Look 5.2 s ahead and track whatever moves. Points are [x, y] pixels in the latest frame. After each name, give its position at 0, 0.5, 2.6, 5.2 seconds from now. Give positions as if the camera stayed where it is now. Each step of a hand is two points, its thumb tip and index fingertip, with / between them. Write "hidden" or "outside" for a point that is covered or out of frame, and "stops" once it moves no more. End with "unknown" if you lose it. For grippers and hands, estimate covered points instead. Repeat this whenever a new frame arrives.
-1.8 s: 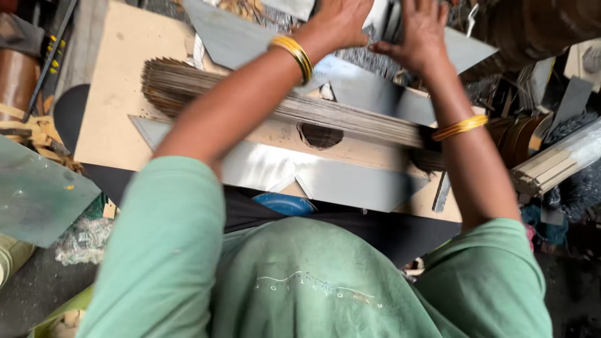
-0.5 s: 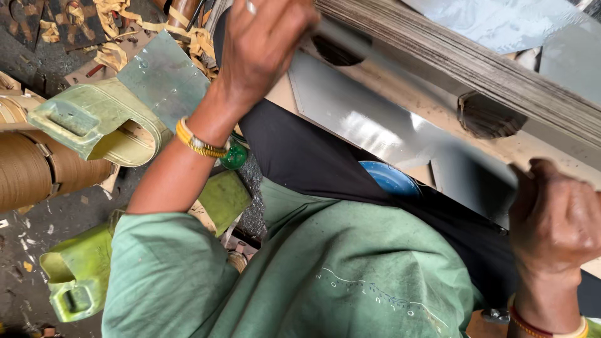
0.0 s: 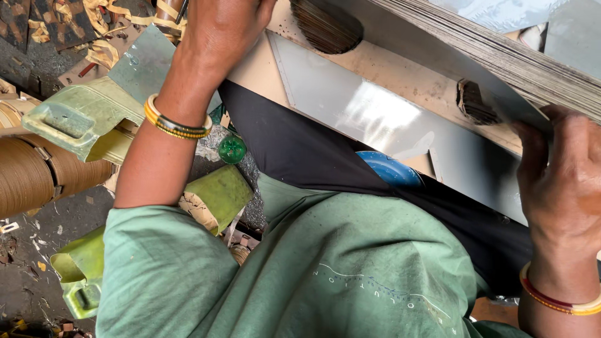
notched grey metal lamination sheet: [413, 47] [448, 61] hidden hidden
notched grey metal lamination sheet: [549, 11] [549, 11] [549, 11] outside
right hand: [536, 138]/[551, 127] [583, 141]/outside [573, 140]/outside outside

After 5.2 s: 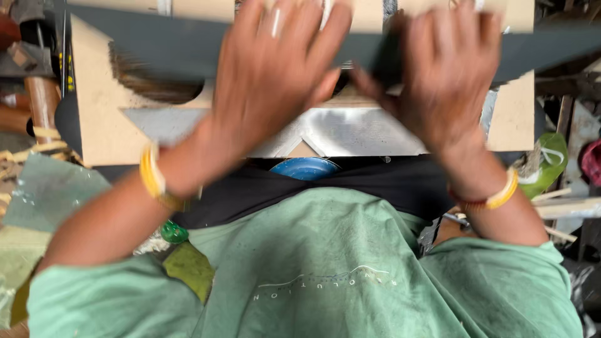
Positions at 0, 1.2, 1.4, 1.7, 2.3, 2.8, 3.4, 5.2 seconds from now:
notched grey metal lamination sheet: [352, 49] [320, 94] [338, 100] [307, 117] [300, 137] [317, 132] [332, 103] [330, 60]
left hand: [327, 66]/[318, 34] [319, 75]/[322, 76] [329, 91]/[322, 94] [302, 120]/[285, 124] [293, 140]/[279, 145] [316, 130]/[303, 135] [349, 100]/[339, 102] [294, 46]/[303, 45]
right hand: [362, 73]/[402, 42] [569, 95]/[565, 108] unknown

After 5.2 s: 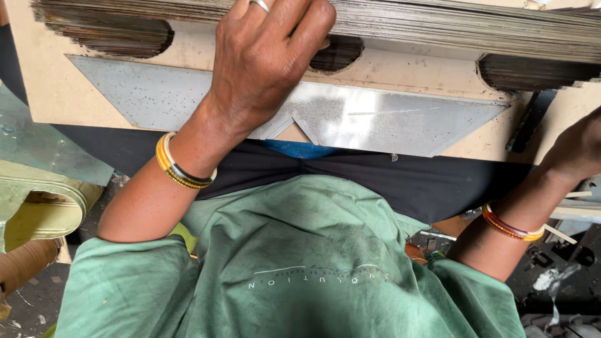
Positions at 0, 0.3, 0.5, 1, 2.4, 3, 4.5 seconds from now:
notched grey metal lamination sheet: [352, 33] [348, 32] [344, 21] hidden hidden hidden hidden
notched grey metal lamination sheet: [299, 101] [299, 101] [299, 101] [299, 101] [299, 101] [319, 91] [318, 94]
left hand: [306, 13]/[318, 14] [302, 25]/[306, 28] [318, 27]/[314, 13] [314, 39]/outside [292, 127]/[283, 67] [294, 126]/[283, 69] [291, 133]/[273, 73]

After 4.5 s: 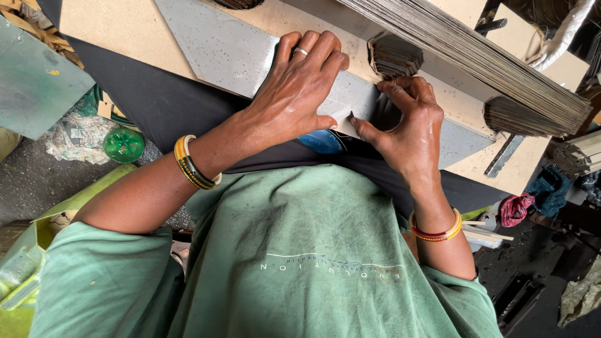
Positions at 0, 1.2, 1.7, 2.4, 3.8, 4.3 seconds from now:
notched grey metal lamination sheet: [355, 96] [361, 98] [367, 107] [362, 128] [344, 22] [464, 80]
left hand: [332, 123]/[342, 65] [335, 120]/[341, 65] [342, 134]/[347, 75] [338, 121]/[360, 101] unknown
right hand: [358, 123]/[382, 86] [361, 130]/[389, 88] [357, 141]/[389, 94] [366, 143]/[409, 125] [425, 90]/[430, 88] [473, 142]/[478, 134]

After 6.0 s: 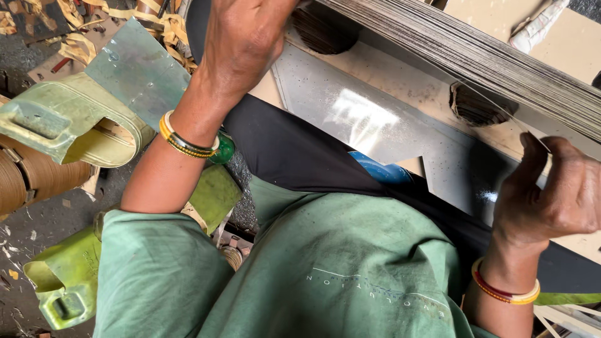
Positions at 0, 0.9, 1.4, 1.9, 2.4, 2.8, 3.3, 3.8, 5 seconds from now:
notched grey metal lamination sheet: [451, 77] [430, 55] [476, 78] [507, 96] [533, 118] [534, 107] hidden hidden hidden
right hand: [531, 148]/[542, 147] [538, 135]/[563, 127] [552, 131]/[584, 126] [550, 135]/[579, 140] [571, 135]/[580, 140] [568, 124]/[582, 129] [567, 128]/outside [566, 151]/[580, 107] [491, 172]/[545, 139]

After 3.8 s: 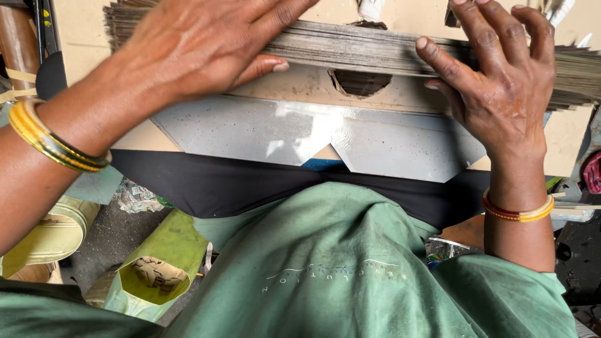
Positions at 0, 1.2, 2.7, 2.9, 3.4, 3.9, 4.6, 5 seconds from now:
notched grey metal lamination sheet: [331, 126] [331, 126] [338, 110] [340, 110] [340, 114] [356, 143] [408, 101] [422, 99]
left hand: [282, 70]/outside [323, 159]/[339, 99] [314, 141]/[308, 86] [316, 138]/[313, 74] [328, 139]/[322, 84] [337, 142]/[341, 126] [391, 95]/[404, 82] [404, 97]/[415, 86]
right hand: [438, 91]/[429, 52] [388, 131]/[415, 88] [354, 148]/[367, 94] [352, 149]/[367, 93] [352, 146]/[367, 93] [380, 147]/[391, 123] unknown

